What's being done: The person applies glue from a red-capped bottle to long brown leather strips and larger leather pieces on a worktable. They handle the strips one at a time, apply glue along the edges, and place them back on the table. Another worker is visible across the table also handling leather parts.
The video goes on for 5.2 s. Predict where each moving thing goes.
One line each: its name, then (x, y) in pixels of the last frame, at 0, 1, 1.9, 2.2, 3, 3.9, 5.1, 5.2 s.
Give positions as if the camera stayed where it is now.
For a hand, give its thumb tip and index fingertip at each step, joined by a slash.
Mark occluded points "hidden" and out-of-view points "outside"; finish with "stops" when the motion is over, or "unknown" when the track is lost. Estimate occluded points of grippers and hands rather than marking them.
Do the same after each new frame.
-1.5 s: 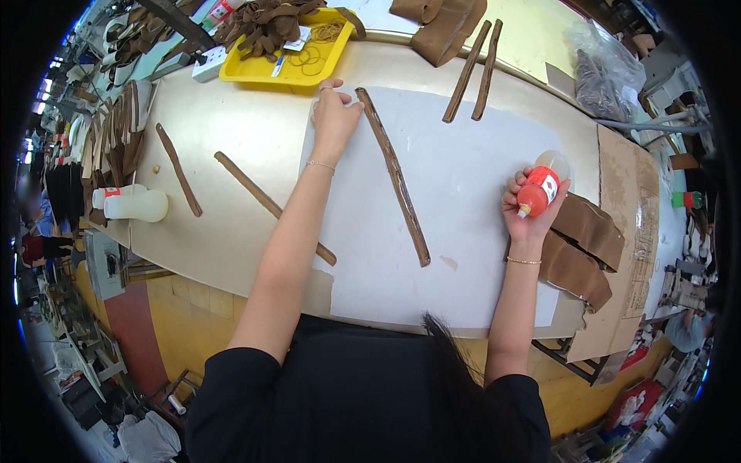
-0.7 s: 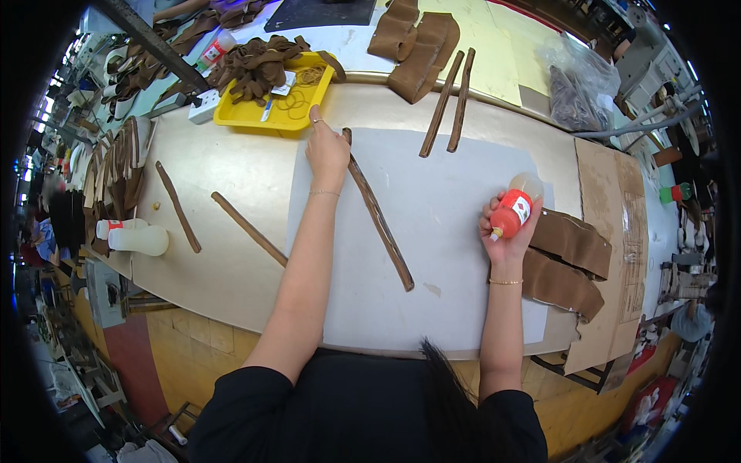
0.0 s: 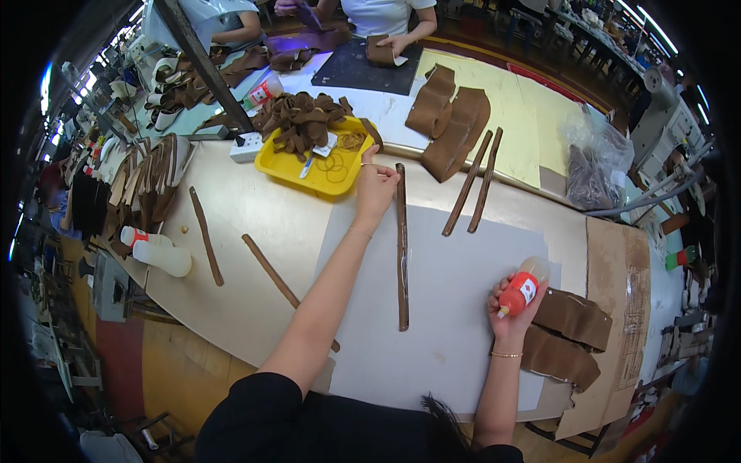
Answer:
glue bottle with red top: (522, 288) (521, 287) (523, 281) (523, 280) (530, 280) (404, 172) (381, 167) (382, 168)
long brown leather strip: (402, 248) (402, 201) stops
long brown leather strip: (286, 292) (286, 292) (364, 318) (376, 321) (383, 284) (383, 272) (385, 279) (385, 279)
left hand: (397, 177)/(377, 148) (383, 193)/(374, 183) (410, 359)/(410, 319) (358, 304)/(338, 269) (362, 233)/(356, 210) (371, 237)/(368, 216) (373, 243)/(373, 222) (374, 244)/(373, 223)
right hand: (548, 280)/(513, 279) (547, 279)/(513, 279) (549, 274)/(515, 271) (549, 275)/(515, 272) (554, 278)/(521, 270) (390, 176)/(402, 166) (361, 181)/(377, 168) (362, 182)/(378, 168)

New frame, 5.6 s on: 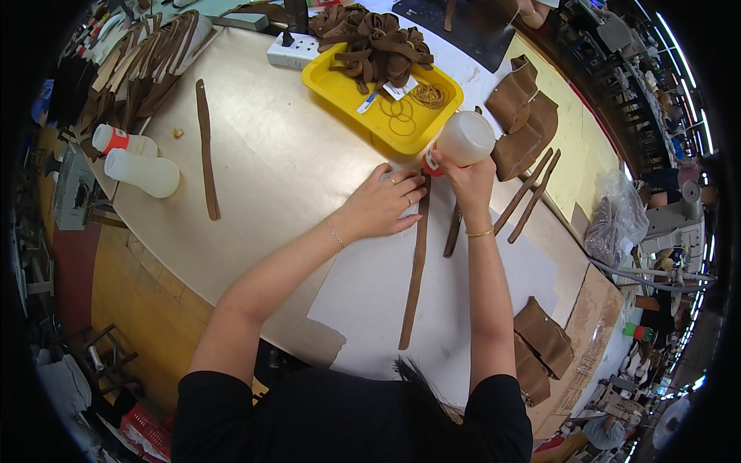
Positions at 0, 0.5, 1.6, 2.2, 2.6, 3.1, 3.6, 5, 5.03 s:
glue bottle with red top: (459, 145) (470, 147) (464, 191) (462, 228) (460, 251) (453, 280) (446, 311) (528, 314) (529, 313)
left hand: (416, 216)/(422, 190) (415, 213)/(420, 190) (413, 209)/(421, 188) (413, 205)/(421, 185) (414, 202)/(421, 183) (415, 200)/(421, 181) (415, 198)/(421, 179) (412, 182)/(407, 159) (412, 182)/(405, 159)
right hand: (432, 153)/(451, 140) (451, 148)/(466, 141) (446, 193)/(459, 183) (445, 231)/(457, 220) (440, 255)/(452, 241) (431, 286)/(444, 271) (422, 320)/(438, 302) (549, 323)/(532, 298) (548, 322)/(531, 298)

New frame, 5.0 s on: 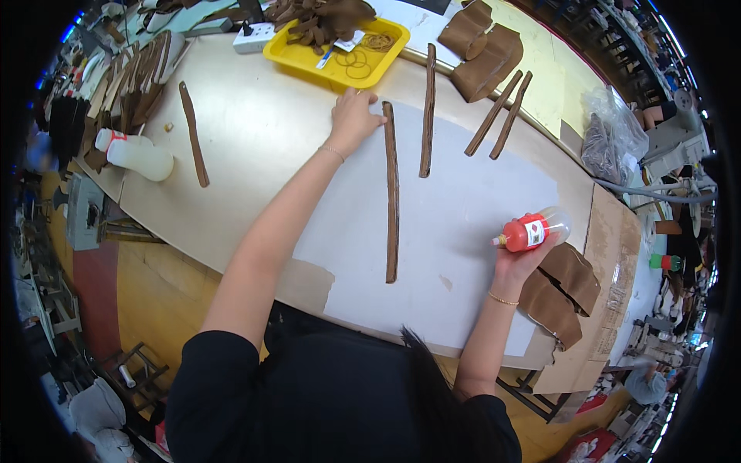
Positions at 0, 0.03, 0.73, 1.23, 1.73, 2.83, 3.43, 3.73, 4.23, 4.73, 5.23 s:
glue bottle with red top: (535, 230) (535, 229) (527, 224) (524, 224) (521, 227) (577, 327) (588, 316) (592, 311) (594, 283) (590, 269) (588, 262)
long brown leather strip: (393, 192) (392, 190) (391, 186) (404, 147) (405, 97) (387, 89) stops
large stitched brown leather piece: (572, 275) (572, 275) (572, 275) (572, 275) (572, 275) (561, 259) (625, 218) (515, 109) (139, 215) (263, 184) (281, 170)
left hand: (383, 117)/(374, 99) (383, 118)/(373, 99) (383, 110)/(379, 105) (410, 77)/(408, 76) (409, 35)/(413, 41) (532, 230)/(531, 211) (711, 241)/(709, 222) unknown
right hand: (559, 235)/(535, 213) (559, 235)/(534, 213) (550, 228)/(523, 209) (548, 228)/(522, 210) (545, 232)/(519, 213) (577, 349)/(585, 322) (591, 334)/(592, 319) (601, 325)/(593, 317) (601, 311)/(600, 278) (605, 294)/(596, 261) (605, 282)/(595, 251)

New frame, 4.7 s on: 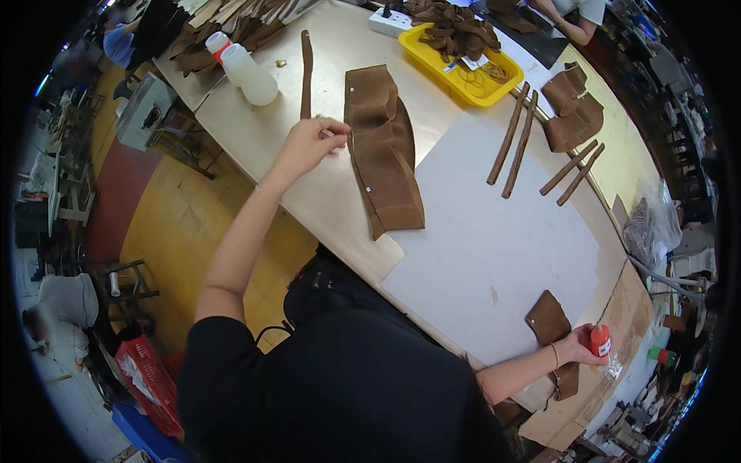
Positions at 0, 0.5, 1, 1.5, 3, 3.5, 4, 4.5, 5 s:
glue bottle with red top: (600, 340) (601, 331) (478, 159) (445, 113) (513, 182) (576, 165) (588, 108) (585, 106) (579, 127)
large stitched brown leather piece: (383, 150) (388, 148) (394, 146) (394, 146) (455, 149) (454, 173) (458, 181) (458, 189) (460, 183)
left hand: (346, 139)/(346, 134) (365, 101)/(357, 105) (373, 92)/(374, 96) (363, 116)/(371, 115) (433, 137)/(452, 125) (435, 204)/(453, 165) (441, 239)/(463, 189) (443, 246)/(466, 197) (437, 239)/(462, 187)
right hand: (605, 366)/(607, 335) (611, 353)/(610, 324) (508, 143)/(465, 138) (469, 92)/(434, 103) (548, 167)/(489, 170) (622, 177)/(553, 140) (626, 123)/(608, 86) (620, 117)/(610, 82) (604, 139)/(587, 96)

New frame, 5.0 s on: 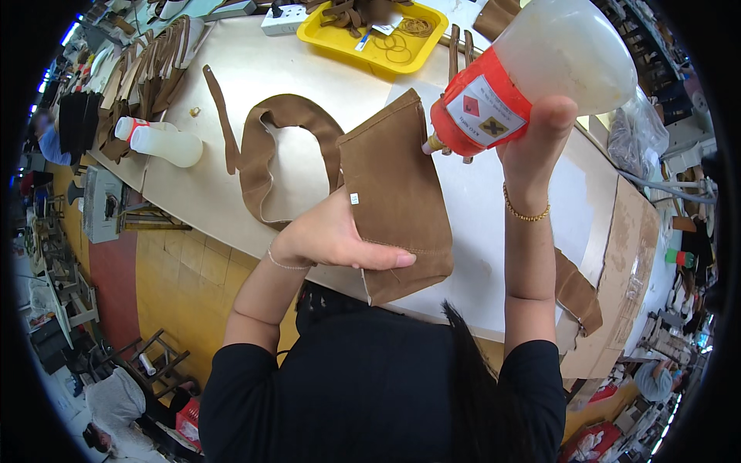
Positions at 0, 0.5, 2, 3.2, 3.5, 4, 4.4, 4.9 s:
glue bottle with red top: (523, 83) (520, 118) (460, 148) (500, 108) (546, 77) (504, 59) (546, 87) (521, 86)
large stitched brown leather piece: (396, 197) (386, 193) (366, 148) (390, 194) (388, 195) (387, 198) (387, 201) (381, 192)
left hand: (394, 261)/(406, 188) (392, 248)/(402, 170) (356, 158)/(360, 112) (391, 224)/(396, 149) (389, 231)/(395, 154) unknown
right hand: (563, 104)/(523, 32) (553, 147)/(509, 69) (504, 118)/(425, 139) (476, 184)/(460, 71) (578, 101)/(523, 39) (540, 51)/(504, 16) (610, 100)/(523, 39) (561, 103)/(509, 39)

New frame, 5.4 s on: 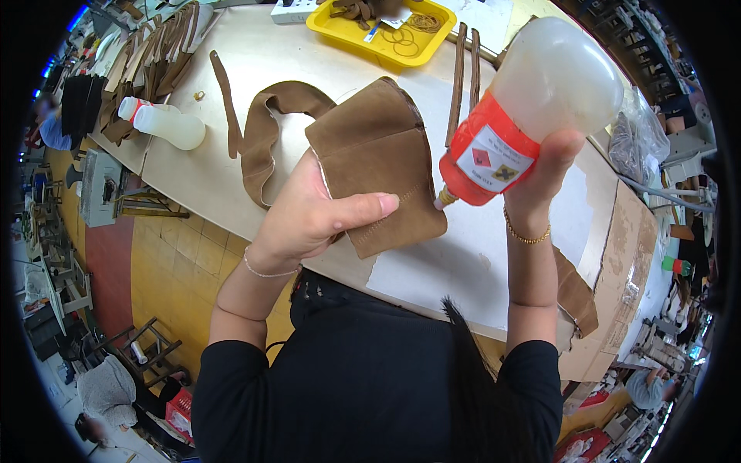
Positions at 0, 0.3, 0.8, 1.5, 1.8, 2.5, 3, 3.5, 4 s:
glue bottle with red top: (523, 118) (518, 134) (471, 134) (522, 5) (519, 19) (525, 103) (549, 160) (592, 212) (584, 229)
large stitched brown leather piece: (376, 166) (357, 138) (347, 136) (360, 183) (360, 185) (350, 172) (344, 163) (238, 117) (366, 66)
left hand: (393, 200)/(386, 123) (352, 150)/(350, 100) (348, 144)/(366, 102) (375, 251)/(381, 137) (363, 248)/(375, 136) (361, 221)/(372, 120) (342, 193)/(345, 104) (37, 148)/(132, 10) unknown
right hand: (571, 142)/(519, 67) (574, 118)/(467, 115) (525, 103)/(422, 117) (621, 11)/outside (611, 41)/outside (601, 130)/(507, 47) (602, 259)/(520, 109) (616, 228)/(586, 190) (605, 239)/(585, 211)

